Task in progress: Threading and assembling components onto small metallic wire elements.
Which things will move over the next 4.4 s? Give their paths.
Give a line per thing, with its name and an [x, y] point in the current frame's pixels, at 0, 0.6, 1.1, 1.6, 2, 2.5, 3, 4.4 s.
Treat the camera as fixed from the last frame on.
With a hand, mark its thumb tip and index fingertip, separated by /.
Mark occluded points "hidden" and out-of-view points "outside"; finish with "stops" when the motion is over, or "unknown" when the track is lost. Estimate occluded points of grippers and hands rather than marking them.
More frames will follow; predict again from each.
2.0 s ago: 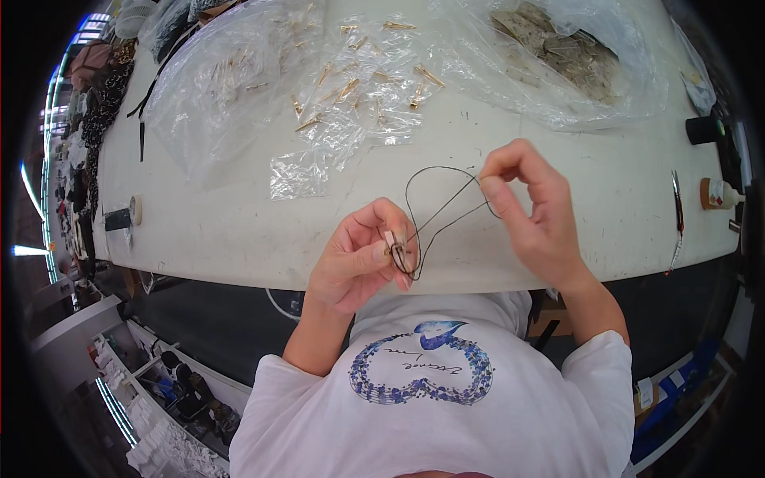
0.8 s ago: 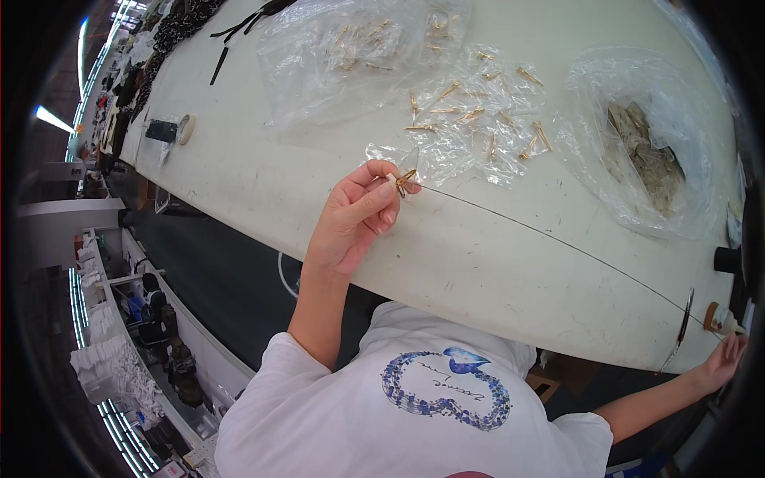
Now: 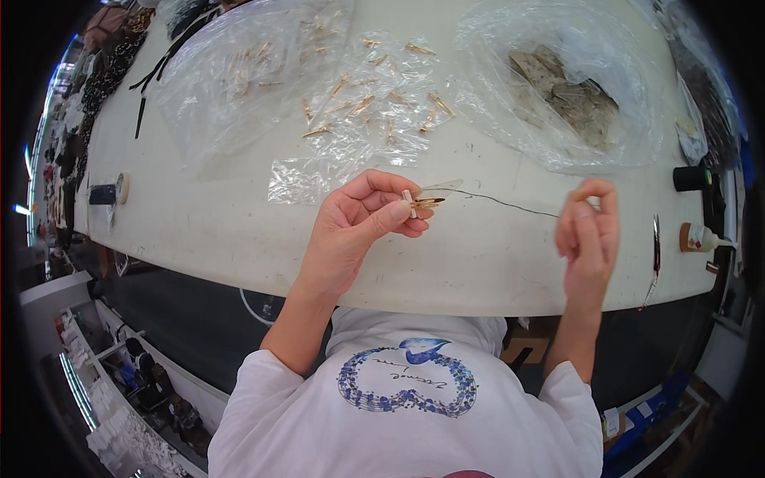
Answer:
gold hair clip with mesh piece: [424, 202] [452, 215] [453, 218] [419, 211] [410, 214] [408, 213] [414, 214] [417, 218]
needle with black thread: [508, 204] [558, 198] [552, 197] [546, 205] [537, 207] [536, 206] [528, 211] [529, 207]
left hand: [407, 200]/[413, 188] [434, 221]/[435, 202] [439, 229]/[438, 213] [398, 216]/[407, 207] [393, 219]/[399, 214] [387, 217]/[401, 210] [393, 219]/[404, 208] [399, 221]/[401, 213]
right hand: [592, 213]/[590, 201] [473, 211]/[469, 200] [472, 210]/[469, 204] [451, 226]/[445, 197] [440, 235]/[445, 228] [456, 232]/[462, 223] [451, 236]/[455, 227] [450, 224]/[443, 211]

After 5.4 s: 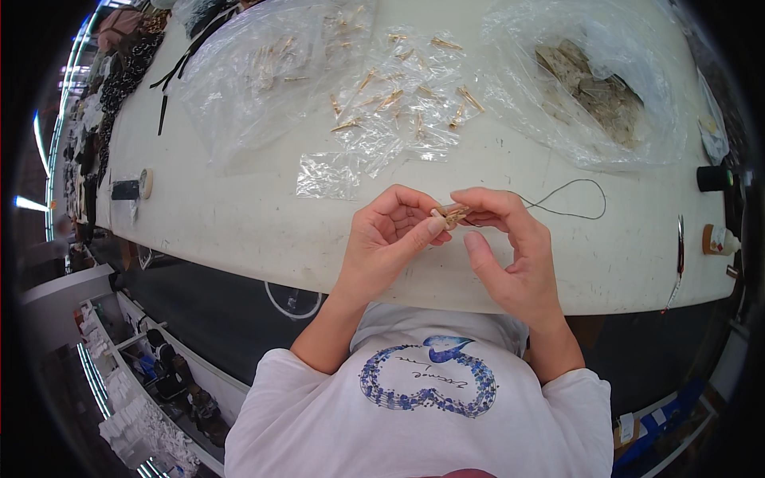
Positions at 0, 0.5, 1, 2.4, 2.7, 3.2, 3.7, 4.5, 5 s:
gold hair clip with mesh piece: [449, 215] [427, 198] [289, 156] [434, 200] [434, 205] [435, 205] [439, 208] [382, 195] [354, 187]
needle with black thread: [550, 200] [471, 211] [506, 180] [537, 213] [535, 213] [534, 213] [485, 192] [541, 190] [557, 207]
left hand: [440, 223]/[437, 211] [418, 212]/[414, 201] [284, 168]/[288, 156] [421, 210]/[418, 193] [423, 212]/[418, 197] [421, 212]/[419, 196] [426, 216]/[427, 202] [363, 198]/[372, 188] [339, 194]/[347, 184]
right hand: [470, 226]/[466, 211] [545, 255]/[549, 244] [733, 280]/[720, 288] [457, 247]/[473, 229] [454, 239]/[465, 221] [455, 235]/[467, 223] [494, 207]/[499, 187] [699, 225]/[693, 211] [728, 288]/[731, 275]

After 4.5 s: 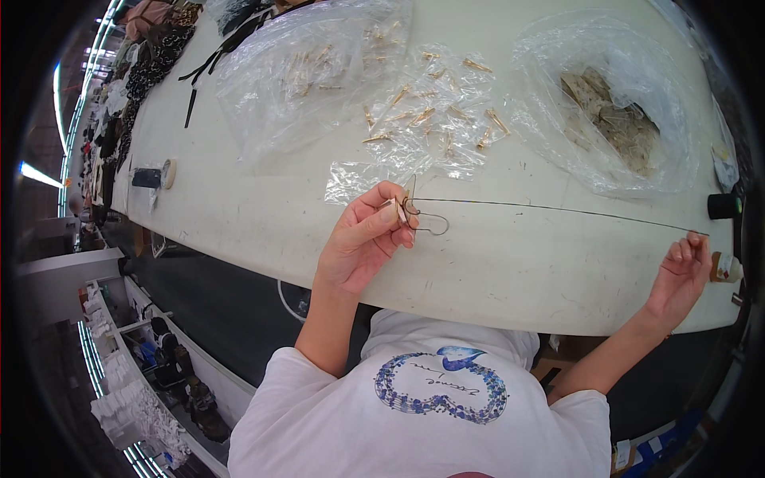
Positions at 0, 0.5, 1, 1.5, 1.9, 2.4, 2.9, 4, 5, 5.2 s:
gold hair clip with mesh piece: [406, 206] [380, 196] [430, 216] [470, 256] [469, 254] [469, 255] [465, 242] [359, 175] [449, 202] [454, 214]
needle with black thread: [556, 209] [570, 228] [575, 245] [570, 209] [564, 210] [564, 211] [566, 214] [538, 211] stops
left hand: [389, 207]/[398, 198] [365, 201]/[373, 193] [416, 220]/[419, 210] [457, 255]/[458, 243] [453, 257]/[455, 241] [456, 256]/[455, 242] [454, 248]/[454, 234] [352, 184]/[351, 173] [434, 208]/[436, 198] [441, 223]/[437, 207]
right hand: [705, 247]/[700, 233] [732, 310]/[736, 298] [741, 271]/[739, 265] [513, 244]/[514, 233] [492, 253]/[486, 242] [492, 252]/[485, 242] [486, 252]/[487, 231] [731, 302]/[725, 301] [484, 254]/[494, 232] [482, 256]/[497, 234]

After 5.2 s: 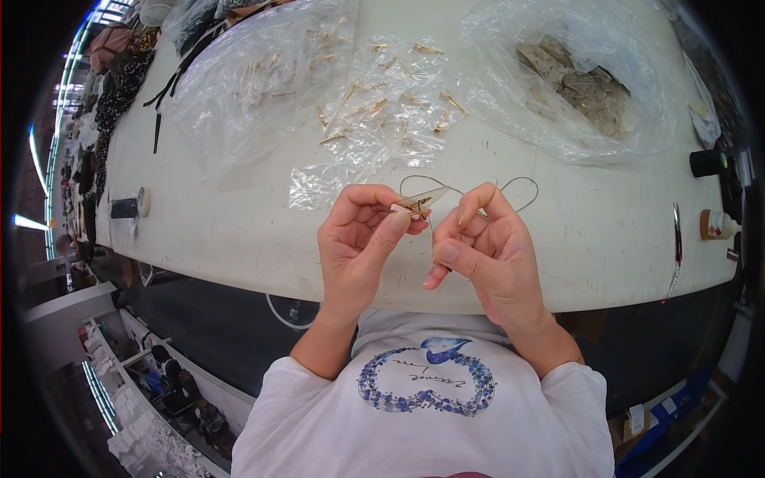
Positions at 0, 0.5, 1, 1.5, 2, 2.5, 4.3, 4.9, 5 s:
gold hair clip with mesh piece: [414, 206] [414, 211] [414, 210] [423, 216] [428, 230] [390, 235] [427, 223] stops
needle with black thread: [496, 189] [492, 189] [492, 190] [492, 190] [479, 209] [447, 225] [550, 208] [535, 214] [534, 214]
left hand: [401, 217]/[395, 200] [405, 224]/[398, 205] [408, 223]/[399, 203] [413, 225]/[405, 209] [413, 231]/[414, 222] [375, 234]/[388, 222] [408, 223]/[427, 222] [414, 230]/[415, 204] [412, 229]/[413, 204]
right hand: [445, 247]/[460, 221] [444, 233]/[455, 215] [444, 230]/[457, 215] [447, 221]/[465, 214] [461, 225]/[462, 202] [499, 220]/[500, 217] [451, 225]/[452, 222] [449, 242]/[435, 210] [449, 240]/[439, 217]

